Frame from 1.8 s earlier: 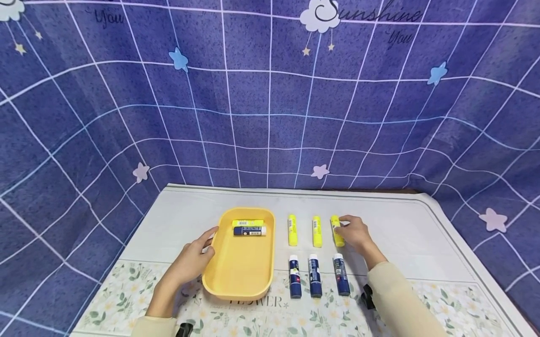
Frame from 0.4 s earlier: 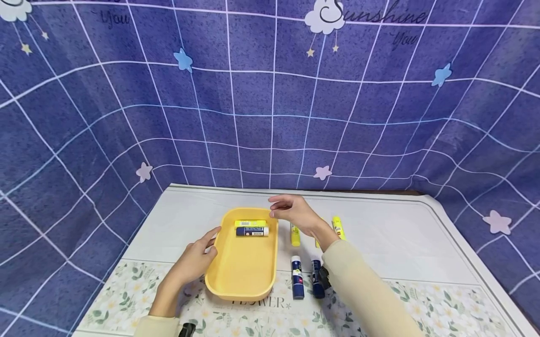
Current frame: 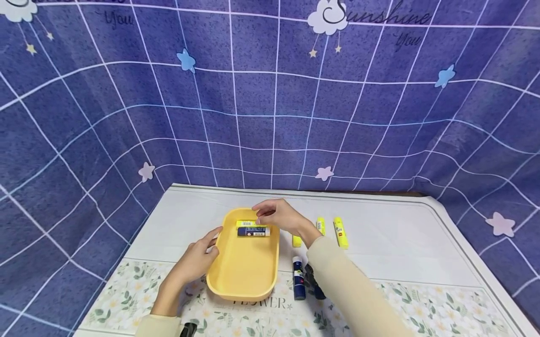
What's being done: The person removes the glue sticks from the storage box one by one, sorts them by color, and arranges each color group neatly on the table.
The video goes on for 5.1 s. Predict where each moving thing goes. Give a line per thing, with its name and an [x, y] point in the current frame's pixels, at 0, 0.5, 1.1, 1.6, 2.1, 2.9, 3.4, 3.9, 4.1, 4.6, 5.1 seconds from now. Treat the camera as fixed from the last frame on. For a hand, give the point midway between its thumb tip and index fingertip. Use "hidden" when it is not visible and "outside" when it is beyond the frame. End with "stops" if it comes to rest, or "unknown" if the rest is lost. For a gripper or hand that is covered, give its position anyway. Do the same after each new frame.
dark blue glue stick with white end: [253, 231] [253, 231] [254, 232] [253, 239] [247, 244] [264, 221] [293, 212] [321, 221] [335, 227] [370, 264] [372, 278]
right hand: [250, 216] [243, 225] [243, 229] [242, 234] [236, 239] [255, 212] [288, 203] [317, 211] [332, 218] [366, 254] [366, 266]

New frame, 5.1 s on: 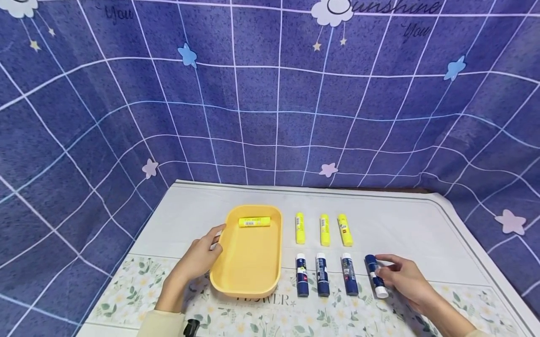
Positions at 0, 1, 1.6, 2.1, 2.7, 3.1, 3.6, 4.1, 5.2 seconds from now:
right hand: [371, 264] [360, 213] [302, 200] [265, 203] [247, 213] [244, 217] [243, 217] [244, 223] [252, 206]

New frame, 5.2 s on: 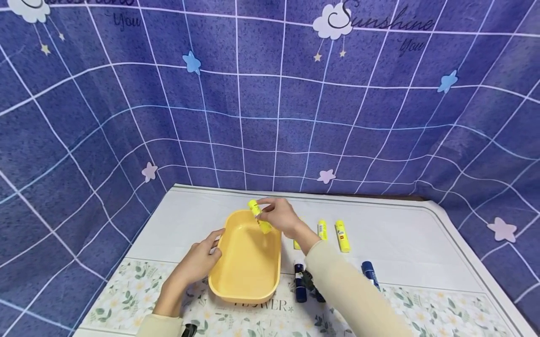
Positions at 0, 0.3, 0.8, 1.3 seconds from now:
yellow glue stick: [260, 216] [284, 202] [324, 203] [361, 218]
right hand: [251, 210] [277, 197] [319, 196] [354, 211]

